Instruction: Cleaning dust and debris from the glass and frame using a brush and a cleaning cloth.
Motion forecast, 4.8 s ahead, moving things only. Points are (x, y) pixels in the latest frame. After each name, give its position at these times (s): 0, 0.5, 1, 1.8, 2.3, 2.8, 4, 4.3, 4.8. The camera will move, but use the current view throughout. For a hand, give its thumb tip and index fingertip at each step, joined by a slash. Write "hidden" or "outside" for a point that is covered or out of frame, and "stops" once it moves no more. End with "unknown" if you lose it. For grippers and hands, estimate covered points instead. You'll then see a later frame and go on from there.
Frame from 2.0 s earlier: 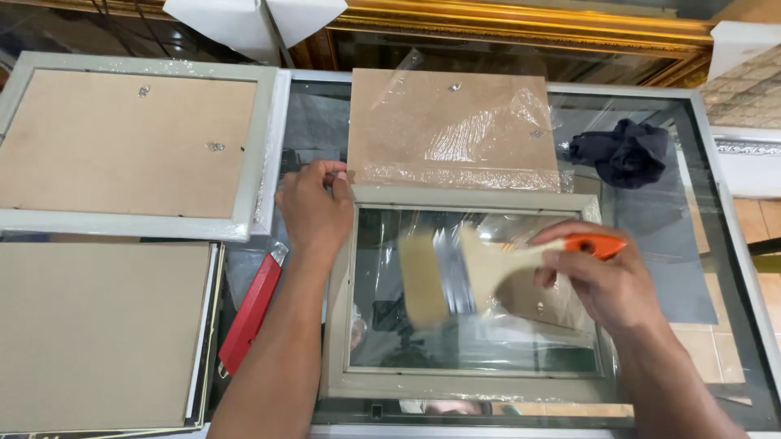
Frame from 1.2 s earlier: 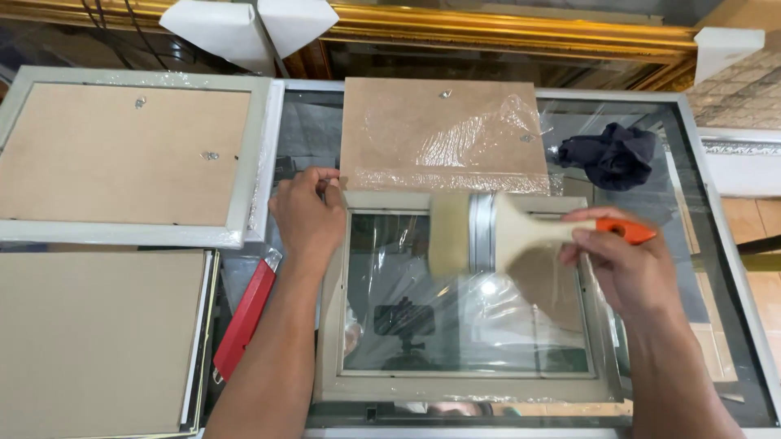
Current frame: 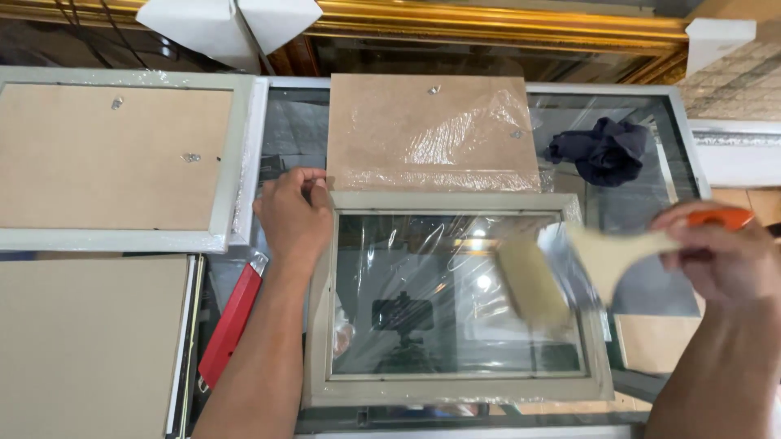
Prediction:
wide paintbrush with orange-tipped handle: (603, 259) (651, 243) (626, 223) (578, 305) (571, 203) (550, 202) (410, 326) (460, 209) (472, 218)
left hand: (318, 188)/(325, 181) (316, 186)/(324, 179) (316, 187)/(323, 180) (316, 188)/(324, 181) (318, 188)/(325, 180) (318, 187)/(324, 180) (324, 185)/(324, 178) (326, 185)/(325, 178) (349, 197)/(339, 181)
right hand: (682, 226)/(662, 223) (734, 221)/(713, 217) (703, 215)/(680, 206) (639, 269)/(618, 268) (646, 197)/(629, 192) (621, 201)/(608, 195) (462, 324)/(447, 295) (508, 218)/(503, 200) (527, 220)/(516, 204)

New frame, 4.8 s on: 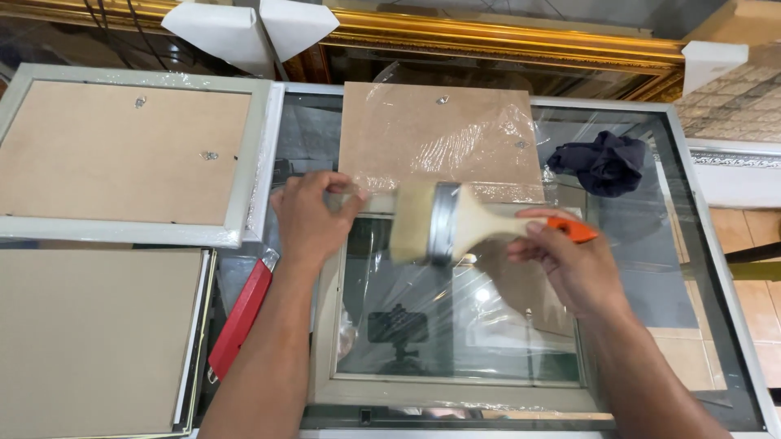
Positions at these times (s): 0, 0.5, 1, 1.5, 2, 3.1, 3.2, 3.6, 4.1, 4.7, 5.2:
wide paintbrush with orange-tipped handle: (478, 223) (509, 243) (502, 288) (463, 314) (467, 296) (538, 265) (448, 292) (636, 244) (600, 252) (535, 288) (433, 320)
left hand: (359, 199)/(350, 183) (375, 208)/(352, 197) stops
right hand: (533, 226)/(521, 211) (572, 238)/(556, 230) (558, 267)/(541, 261) (514, 294)/(494, 281) (521, 284)/(502, 273) (602, 247)/(591, 239) (502, 288)/(485, 283) (720, 232)/(703, 223) (677, 234)/(664, 228) (598, 265)/(578, 260) (486, 313)/(473, 309)

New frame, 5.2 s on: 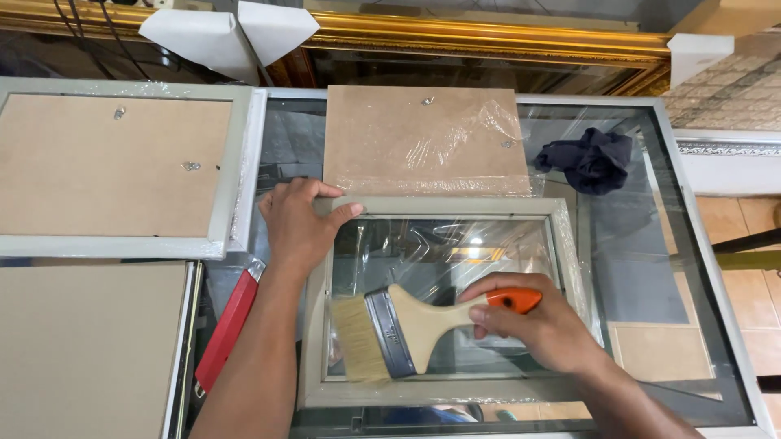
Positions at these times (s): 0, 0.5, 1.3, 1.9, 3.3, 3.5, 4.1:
wide paintbrush with orange-tipped handle: (423, 324) (527, 269) (418, 282) (428, 305) (418, 326) (460, 257) (415, 314)
left hand: (363, 211)/(340, 202) (361, 212)/(339, 201) (362, 212)/(339, 202) (362, 211)/(337, 201) (362, 208)/(340, 201) (363, 207)/(340, 199) (326, 190)/(326, 184)
right hand: (475, 316)/(463, 312) (586, 247)/(576, 239) (473, 293)/(459, 275) (476, 305)/(464, 284) (470, 320)/(455, 302) (514, 258)/(503, 242) (458, 293)/(446, 278)

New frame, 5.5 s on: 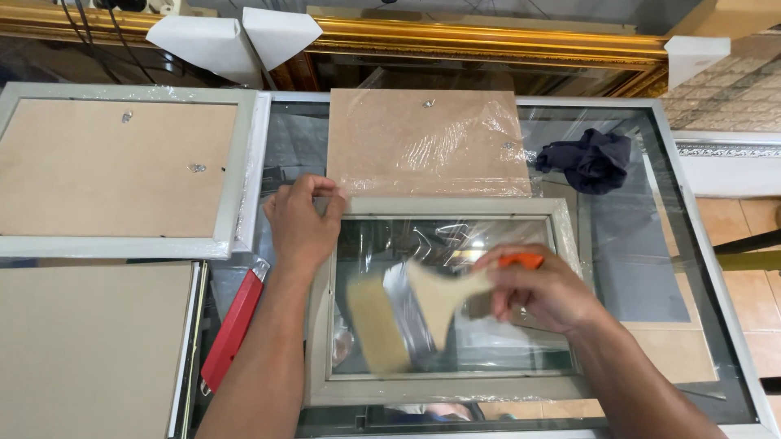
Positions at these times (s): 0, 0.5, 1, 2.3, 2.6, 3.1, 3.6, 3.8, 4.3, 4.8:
wide paintbrush with orange-tipped handle: (439, 296) (500, 368) (506, 354) (569, 280) (645, 229) (650, 172) (522, 219) (474, 326) (363, 304) (324, 304)
left hand: (342, 196)/(334, 191) (355, 203)/(344, 201) (356, 200)/(342, 204) (355, 202)/(341, 205) (355, 202)/(342, 207) (343, 196)/(334, 199) (459, 276)/(437, 214) (472, 338)/(490, 309) (364, 279)/(366, 274) (330, 284)/(329, 268)
right hand: (491, 273)/(476, 266) (529, 321)/(510, 323) (549, 302)/(532, 302) (627, 244)/(608, 243) (743, 219)/(693, 230) (750, 197)/(730, 190) (587, 244)/(578, 227) (498, 375)/(492, 333) (563, 225)/(563, 204) (559, 209)/(566, 189)

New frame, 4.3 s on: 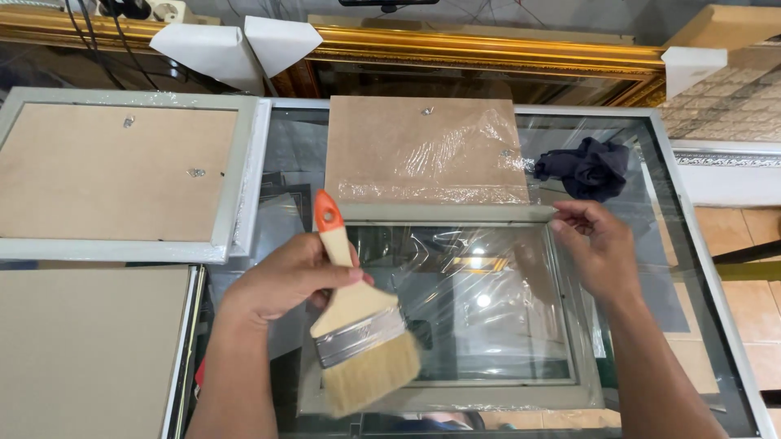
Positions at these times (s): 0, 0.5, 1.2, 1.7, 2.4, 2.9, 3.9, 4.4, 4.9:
wide paintbrush with orange-tipped handle: (353, 305) (314, 304) (286, 194) (351, 220) (337, 205) (343, 206) (438, 335) (551, 223) (537, 296)
left hand: (355, 280)/(357, 275) (321, 284)/(321, 269) (271, 182)/(258, 181) (348, 212)/(338, 203) (322, 200)/(313, 196) (330, 200)/(319, 198) (443, 314)/(442, 293) (408, 248)/(401, 213) (327, 211)/(323, 201)
right hand: (555, 230)/(555, 209) (553, 214)/(559, 194) (554, 212)/(555, 196) (553, 214)/(555, 200) (554, 212)/(555, 198) (554, 212)/(555, 198) (521, 301)/(500, 264) (528, 245)/(549, 227) (526, 323)/(516, 294)

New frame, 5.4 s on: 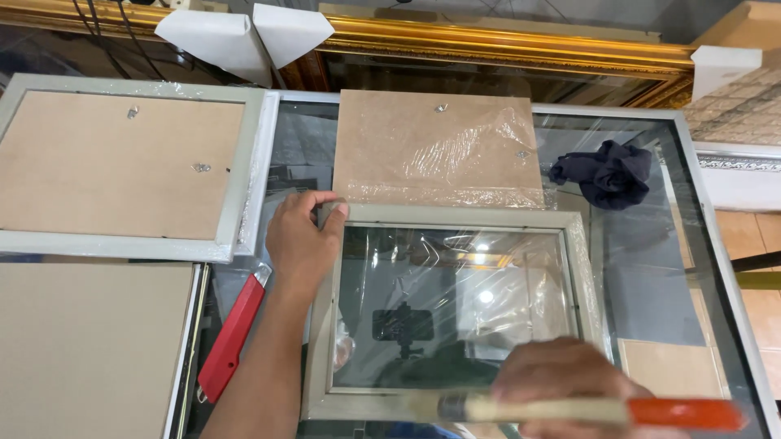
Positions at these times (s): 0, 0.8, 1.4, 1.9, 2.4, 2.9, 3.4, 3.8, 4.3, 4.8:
wide paintbrush with orange-tipped handle: (537, 410) (462, 276) (411, 363) (558, 326) (632, 292) (506, 237) (402, 273) outside (396, 316) (436, 214)
left hand: (340, 211)/(335, 203) (317, 204)/(317, 194) (331, 206)/(329, 204) (332, 205)/(329, 206) (335, 207)/(330, 211) (333, 207)/(330, 209) (329, 206)/(329, 209) (335, 202)/(333, 206) (341, 209)/(332, 205) (342, 209)/(335, 205)
right hand: (526, 430)/(501, 412) (449, 299)/(441, 264) (401, 376)/(397, 351) (533, 329)/(529, 307) (631, 287)/(622, 278) (497, 235)/(488, 224) (409, 294)/(385, 259) outside (400, 324)/(388, 302) (438, 220)/(428, 203)

